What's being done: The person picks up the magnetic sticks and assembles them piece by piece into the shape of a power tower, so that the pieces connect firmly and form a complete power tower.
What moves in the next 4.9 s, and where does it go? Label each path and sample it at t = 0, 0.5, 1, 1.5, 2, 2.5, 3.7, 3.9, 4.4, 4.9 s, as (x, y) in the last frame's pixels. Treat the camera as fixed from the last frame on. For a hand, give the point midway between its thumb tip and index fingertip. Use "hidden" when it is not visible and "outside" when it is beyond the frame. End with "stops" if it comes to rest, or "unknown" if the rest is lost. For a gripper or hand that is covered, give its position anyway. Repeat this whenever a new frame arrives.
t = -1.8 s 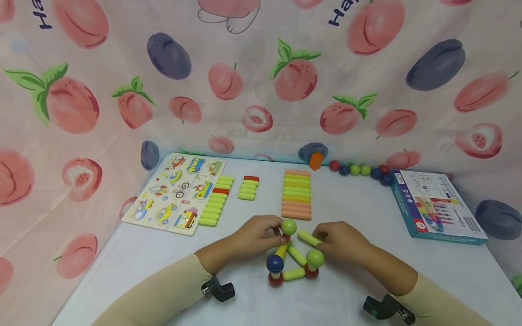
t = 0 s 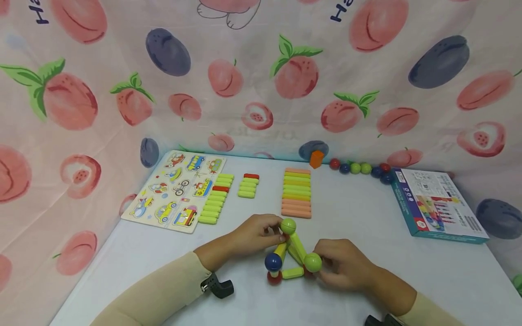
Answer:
long green magnetic stick: (299, 247) (299, 247) (299, 246) (290, 247) (285, 250) stops
long orange magnetic stick: (297, 215) (297, 215) (297, 215) (297, 215) (294, 213) (302, 216) (303, 243) (303, 243) (302, 246) (296, 236)
left hand: (289, 236) (288, 236) (285, 236) (274, 261) (275, 248) (290, 236) (291, 235) (291, 236) (290, 236) (277, 236)
right hand: (315, 267) (315, 262) (312, 265) (303, 241) (301, 220) (313, 224) (307, 248) (306, 248) (310, 259) (307, 247)

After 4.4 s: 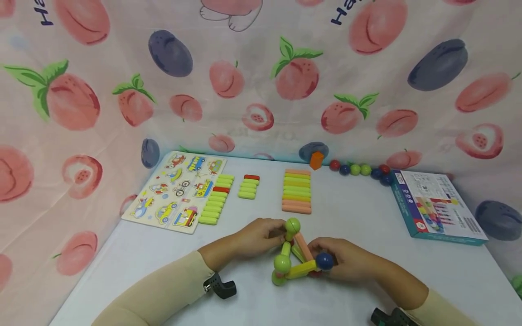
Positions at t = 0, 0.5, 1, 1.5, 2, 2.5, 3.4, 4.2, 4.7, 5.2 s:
magnetic stick-and-ball tower: (299, 256) (296, 247) (288, 232) (288, 234) (288, 234) (287, 234) (285, 233) (291, 240) stops
long green magnetic stick: (285, 249) (283, 248) (276, 235) (276, 235) (276, 235) (276, 235) (276, 235) hidden hidden hidden
long orange magnetic stick: (303, 246) (296, 237) (287, 222) (287, 222) (287, 222) (287, 222) (287, 222) (279, 243) (281, 249) (281, 249)
short green magnetic stick: (247, 195) (247, 195) (247, 195) (247, 199) (293, 206) (287, 211) (286, 213) (283, 233) (285, 240) (285, 240)
left hand: (290, 237) (278, 236) (258, 209) (248, 198) (290, 207) (286, 211) (266, 226) (283, 271) (254, 204) (247, 196)
right hand: (310, 259) (307, 248) (302, 229) (313, 222) (321, 213) (309, 214) (296, 261) (309, 235) stops

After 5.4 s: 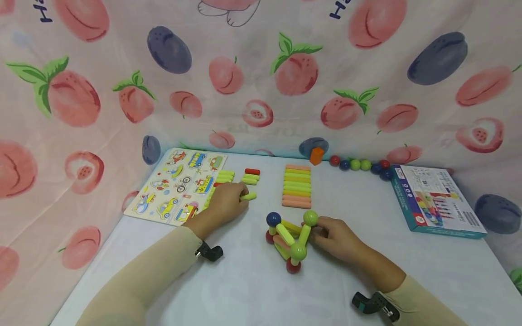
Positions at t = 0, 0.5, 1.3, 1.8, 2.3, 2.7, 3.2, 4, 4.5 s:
short green magnetic stick: (285, 235) (285, 235) (285, 235) (290, 238) (305, 233) stops
short green magnetic stick: (249, 197) (290, 211) (292, 218) (281, 221) (285, 231) stops
short green magnetic stick: (250, 181) (250, 181) (250, 181) (250, 181) (250, 181) (249, 182) (282, 191) (297, 218) (294, 218)
left hand: (251, 198) (286, 208) (270, 218) (272, 251) unknown
right hand: (308, 231) (308, 231) (317, 240) (305, 255) (310, 230) (315, 226) (315, 232) (313, 232) (303, 263)

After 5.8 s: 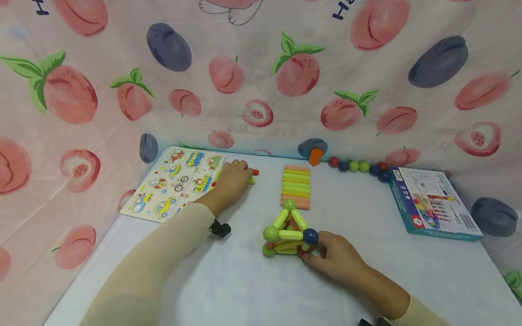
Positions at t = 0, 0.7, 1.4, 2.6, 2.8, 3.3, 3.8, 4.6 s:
magnetic stick-and-ball tower: (290, 231) (290, 232) (291, 236) (291, 238) (291, 238) (292, 237) (297, 235) (300, 243)
short green magnetic stick: (299, 219) (299, 219) (294, 218) (287, 222) (287, 222) (287, 222) (287, 228) (301, 248)
short green magnetic stick: (290, 235) (290, 235) (303, 235) (306, 232) (306, 232) (306, 232) (301, 217) (292, 230)
short green magnetic stick: (281, 218) (281, 218) (283, 231) (291, 241) (291, 241) (291, 241) (307, 235) (311, 233)
short green magnetic stick: (251, 180) (292, 192) (275, 203) (271, 222) (271, 222) (271, 222) (295, 243) (329, 246)
short red magnetic stick: (254, 172) (254, 172) (254, 172) (290, 168) (308, 198) (304, 199) (285, 199) (280, 235)
left hand: (252, 178) (294, 193) (276, 213) (289, 178) (307, 200) (304, 205) (287, 206) (273, 238)
right hand: (303, 250) (303, 249) (307, 235) (302, 264) (302, 263) (305, 261) (313, 238) (304, 233)

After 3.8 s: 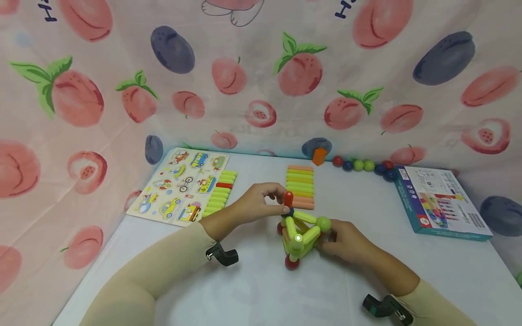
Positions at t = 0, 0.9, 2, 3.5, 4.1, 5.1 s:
short green magnetic stick: (291, 228) (305, 248) (294, 246) stops
short green magnetic stick: (305, 217) (296, 230) (283, 229) stops
short green magnetic stick: (299, 243) (333, 246) (322, 239) stops
short red magnetic stick: (288, 199) (284, 235) (273, 238) stops
short green magnetic stick: (211, 216) (211, 216) (288, 197) (292, 204) stops
blue magnetic ball: (389, 176) (389, 176) (389, 176) hidden hidden (295, 193)
left hand: (290, 205) (276, 238) (285, 197) (292, 206) stops
right hand: (317, 238) (308, 233) (308, 260) (363, 175) unknown

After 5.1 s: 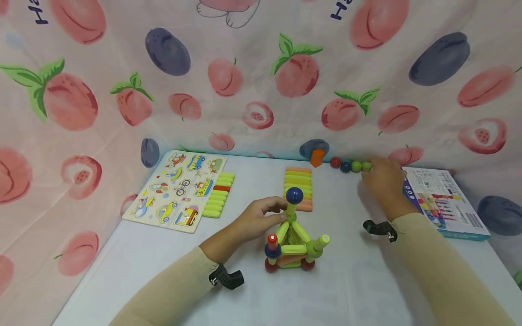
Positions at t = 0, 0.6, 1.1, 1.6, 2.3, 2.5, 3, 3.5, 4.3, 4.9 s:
magnetic stick-and-ball tower: (293, 241) (292, 241) (292, 242) (292, 242) (292, 242) (292, 247) (301, 254) stops
short green magnetic stick: (294, 249) (294, 249) (294, 249) (294, 249) (299, 248) (304, 246) stops
short green magnetic stick: (282, 232) (282, 232) (282, 232) (282, 232) (279, 242) (287, 252) (315, 258) stops
short green magnetic stick: (301, 232) (301, 232) (301, 232) (301, 232) (293, 230) (289, 233) (288, 256) (291, 260) stops
short green magnetic stick: (322, 242) (322, 242) (322, 242) (322, 242) (316, 226) (309, 219) (280, 234) stops
short red magnetic stick: (272, 242) (272, 242) (272, 242) (272, 242) (285, 257) (308, 263) (328, 240) stops
short green magnetic stick: (292, 208) (292, 208) (292, 208) (292, 208) (275, 215) (270, 232) (299, 282) (303, 286) stops
blue magnetic ball: (294, 196) (294, 196) (294, 196) (294, 196) (276, 202) (272, 218) (304, 269) (308, 271) stops
blue magnetic ball: hidden (354, 165) (329, 230) (324, 227) (320, 212) (312, 204) (280, 221) stops
red magnetic ball: (385, 168) (385, 168) (385, 168) (385, 168) (385, 168) (385, 168) (385, 168) (374, 174) (356, 183) (335, 225)
left hand: (291, 211) (289, 212) (288, 212) (288, 212) (276, 223) (273, 239) (298, 285) (272, 235) (286, 240) (286, 239)
right hand: (364, 164) (356, 166) (330, 226) (335, 230) (316, 234) (311, 225) (283, 230) (378, 167) (355, 179) (339, 206)

